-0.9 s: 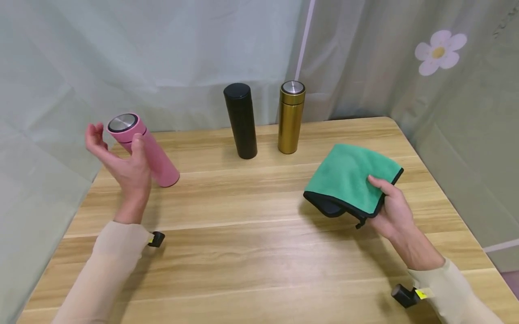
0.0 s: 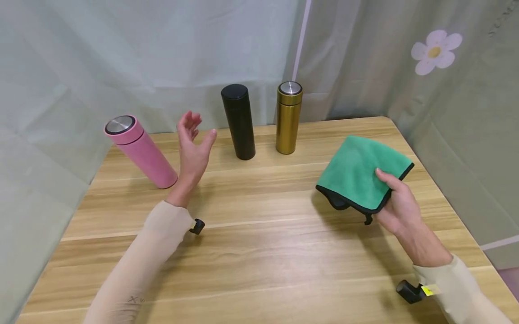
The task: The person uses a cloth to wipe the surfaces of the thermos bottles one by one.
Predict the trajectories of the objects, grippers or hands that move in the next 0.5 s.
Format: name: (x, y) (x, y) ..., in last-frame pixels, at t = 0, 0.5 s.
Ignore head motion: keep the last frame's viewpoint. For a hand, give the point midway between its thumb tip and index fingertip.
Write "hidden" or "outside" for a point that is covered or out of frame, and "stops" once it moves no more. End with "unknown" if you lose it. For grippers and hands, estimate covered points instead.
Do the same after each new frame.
left hand: (192, 120) (221, 115)

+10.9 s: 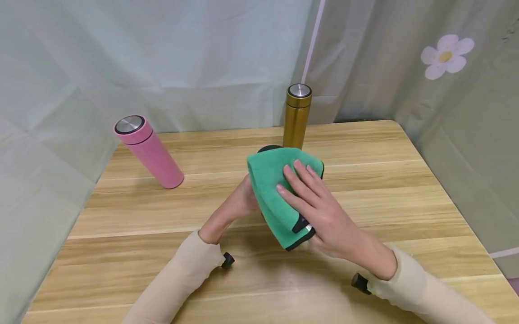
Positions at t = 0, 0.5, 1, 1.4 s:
green cloth with black trim: hidden (277, 188) (264, 173) (265, 156)

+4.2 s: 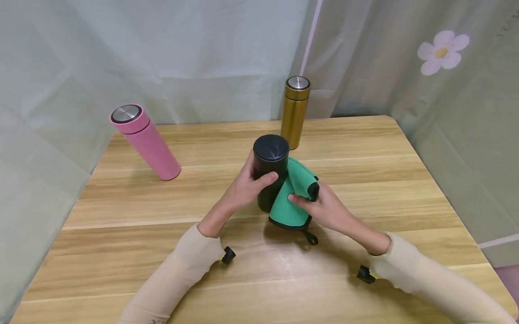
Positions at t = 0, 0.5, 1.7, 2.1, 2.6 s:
black thermos bottle: (270, 172) (266, 164) (263, 150) (262, 148) (259, 149)
green cloth with black trim: (294, 194) (293, 168) (272, 195) (278, 206) (276, 195)
left hand: (267, 156) (262, 144) (250, 123) (250, 120) (246, 120)
right hand: (280, 185) (281, 170) (266, 203) (270, 214) (272, 201)

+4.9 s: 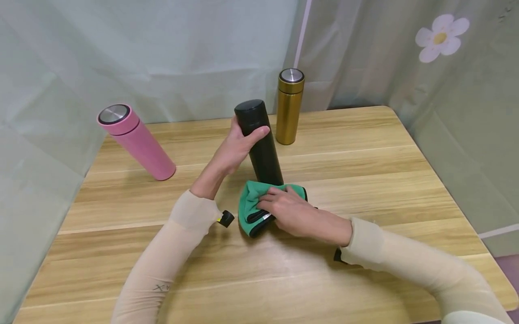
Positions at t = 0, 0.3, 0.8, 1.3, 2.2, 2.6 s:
black thermos bottle: (261, 146) (259, 145) (257, 149) (253, 143) (238, 140) (219, 141)
green cloth with black trim: (267, 205) (270, 204) (281, 190) (273, 171) (291, 191) (306, 190)
left hand: (249, 119) (246, 117) (245, 121) (241, 120) (199, 118) (176, 120)
right hand: (258, 210) (265, 208) (275, 185) (266, 172) (283, 185) (306, 176)

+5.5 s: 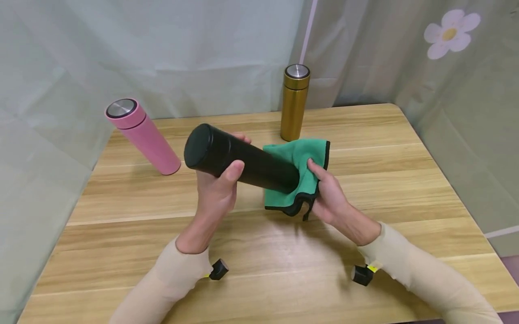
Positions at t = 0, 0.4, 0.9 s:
green cloth with black trim: (298, 176) (289, 189) (291, 197)
left hand: (227, 146) (227, 147) (217, 141)
right hand: (293, 160) (284, 176) (287, 189)

